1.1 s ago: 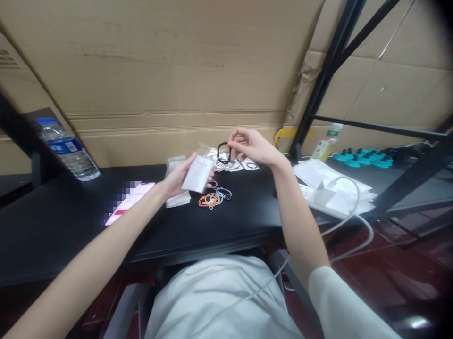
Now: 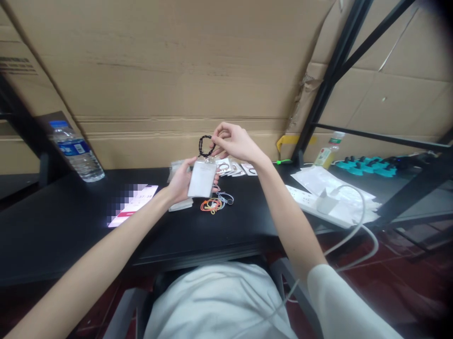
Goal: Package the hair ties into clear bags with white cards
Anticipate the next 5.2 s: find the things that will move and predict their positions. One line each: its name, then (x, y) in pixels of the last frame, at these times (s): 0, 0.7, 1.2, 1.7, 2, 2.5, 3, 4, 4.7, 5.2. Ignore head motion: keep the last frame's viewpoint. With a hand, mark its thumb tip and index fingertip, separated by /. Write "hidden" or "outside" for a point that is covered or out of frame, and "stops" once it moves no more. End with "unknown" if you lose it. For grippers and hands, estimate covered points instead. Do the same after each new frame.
black beaded hair tie: (206, 146) (204, 151) (205, 151) (204, 154) (205, 154) (205, 162) (202, 166) (200, 167) (200, 170) (200, 177)
left hand: (197, 157)/(218, 167) (190, 152)/(216, 167) (193, 153)/(219, 169) (194, 152)/(219, 167) (194, 152)/(219, 167) (193, 152)/(216, 167) (192, 151)/(216, 165) stops
right hand: (208, 139)/(215, 139) (206, 145)/(212, 144) (207, 147)/(207, 142) (201, 155)/(202, 148) (202, 156)/(202, 149) (201, 159)/(204, 162) (201, 166)/(204, 168) (203, 169)/(205, 166) (200, 177)/(205, 174) (192, 181)/(205, 183)

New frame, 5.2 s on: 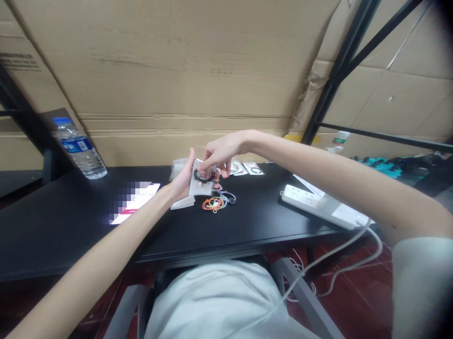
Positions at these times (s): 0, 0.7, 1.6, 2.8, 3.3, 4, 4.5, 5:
right hand: (195, 179)/(208, 181) (201, 163)/(204, 163) (207, 168)/(205, 162) (204, 181)/(206, 174) (197, 174)/(207, 168) (196, 165)/(206, 159) (206, 140)/(204, 129) (208, 158)/(205, 156)

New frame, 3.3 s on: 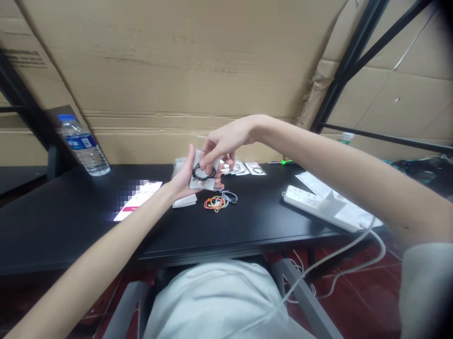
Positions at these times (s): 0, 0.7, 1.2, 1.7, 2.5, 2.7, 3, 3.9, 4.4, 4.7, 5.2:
clear bag with white card: (203, 169) (204, 168) (204, 167) (204, 171) (207, 177) (209, 173) (211, 174) (218, 172) (218, 172) (220, 166) (201, 161)
black beaded hair tie: (203, 172) (203, 171) (204, 170) (205, 174) (206, 180) (209, 176) (210, 174) (216, 168) (216, 170) (217, 164) (199, 159)
left hand: (192, 143)/(219, 158) (192, 141)/(215, 162) (193, 144)/(222, 162) (190, 144)/(222, 164) (206, 150)/(222, 165) (210, 155)/(213, 161) (210, 157)/(209, 155) (210, 158)/(214, 159) (212, 162)/(208, 158) (211, 160)/(209, 157) (191, 155)/(195, 152)
right hand: (199, 172)/(209, 167) (198, 163)/(208, 158) (209, 139)/(207, 128) (211, 156)/(207, 155) (215, 162)/(215, 149) (216, 160)/(214, 151) (217, 155)/(214, 148) (220, 156)/(216, 155) (219, 159)/(217, 158) (221, 154)/(218, 152) (216, 170)/(209, 162)

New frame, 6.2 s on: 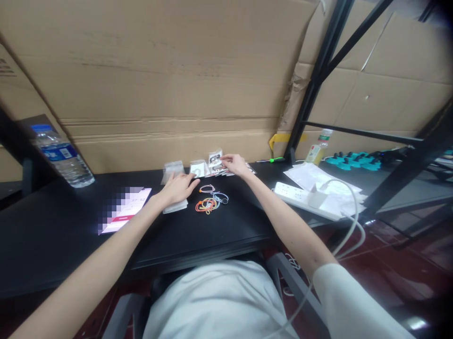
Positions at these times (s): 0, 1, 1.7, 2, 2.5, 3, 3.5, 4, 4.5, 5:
clear plastic bag: hidden hidden (177, 171) (193, 168) (198, 168) (195, 168) (194, 168) (193, 168) (194, 167) (191, 163)
left hand: (199, 180)/(196, 179) (182, 178)/(179, 172) (171, 175)/(174, 173) (181, 164)/(184, 163) (176, 165)/(185, 168) (200, 177)/(192, 154) (197, 176)/(192, 159) (197, 176)/(191, 161) (195, 172)/(191, 161) (191, 170)/(184, 160)
right hand: (223, 162)/(219, 160) (224, 167)/(218, 162) (217, 168)/(211, 164) (211, 161)/(211, 158) (213, 165)/(214, 159) (203, 167)/(200, 166) (198, 167)/(197, 168) (197, 165)/(193, 168) (195, 163)/(192, 169) (203, 157)/(201, 159)

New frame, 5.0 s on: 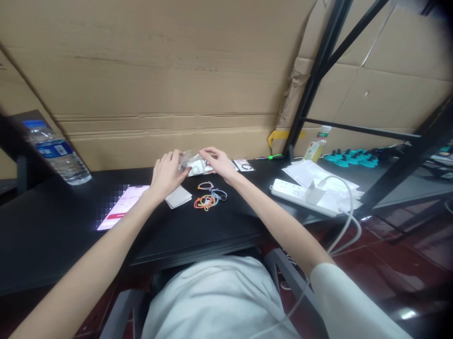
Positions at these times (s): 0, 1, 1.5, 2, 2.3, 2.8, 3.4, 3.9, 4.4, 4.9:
clear plastic bag: (189, 160) (178, 153) (178, 152) (186, 161) (189, 166) (190, 167) (191, 166) stops
white card: (178, 197) (176, 192) (179, 190) (218, 149) (211, 146) (209, 150) (207, 158) (202, 163) (200, 165) (197, 166)
left hand: (189, 167)/(183, 157) (184, 160)/(171, 150) (182, 159)/(170, 151) (185, 172)/(180, 159) (189, 179)/(185, 163) (194, 176)/(185, 161) (195, 176)/(186, 161) (199, 176)/(190, 161) (200, 176)/(193, 159) (201, 176)/(194, 159)
right hand: (201, 153)/(199, 156) (179, 190)/(183, 186) (184, 188)/(188, 189) (219, 153)/(229, 134) (212, 150)/(222, 133) (210, 153)/(221, 141) (210, 160)/(213, 146) (204, 165)/(207, 158) stops

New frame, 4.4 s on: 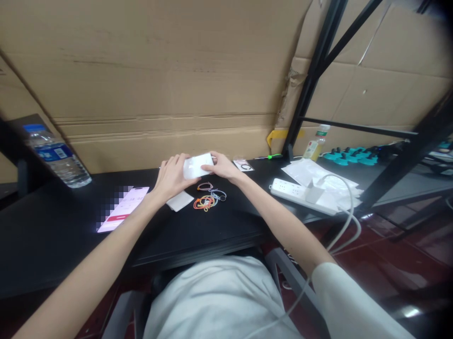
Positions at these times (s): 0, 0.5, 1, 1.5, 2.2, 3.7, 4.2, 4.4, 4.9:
white card: (197, 166) (195, 166) (193, 168) (192, 170) (192, 168) stops
pink hair tie: (205, 186) (205, 186) (205, 186) (205, 186) (205, 186) (205, 186) (205, 186) (205, 186) (208, 177)
right hand: (201, 168)/(202, 161) (203, 166)/(203, 159) (200, 168)/(200, 161) (198, 171)/(198, 163) (200, 161)/(206, 156) (196, 163)/(197, 163) (203, 158)/(201, 160) (211, 168)/(211, 168) (212, 172)/(211, 174)

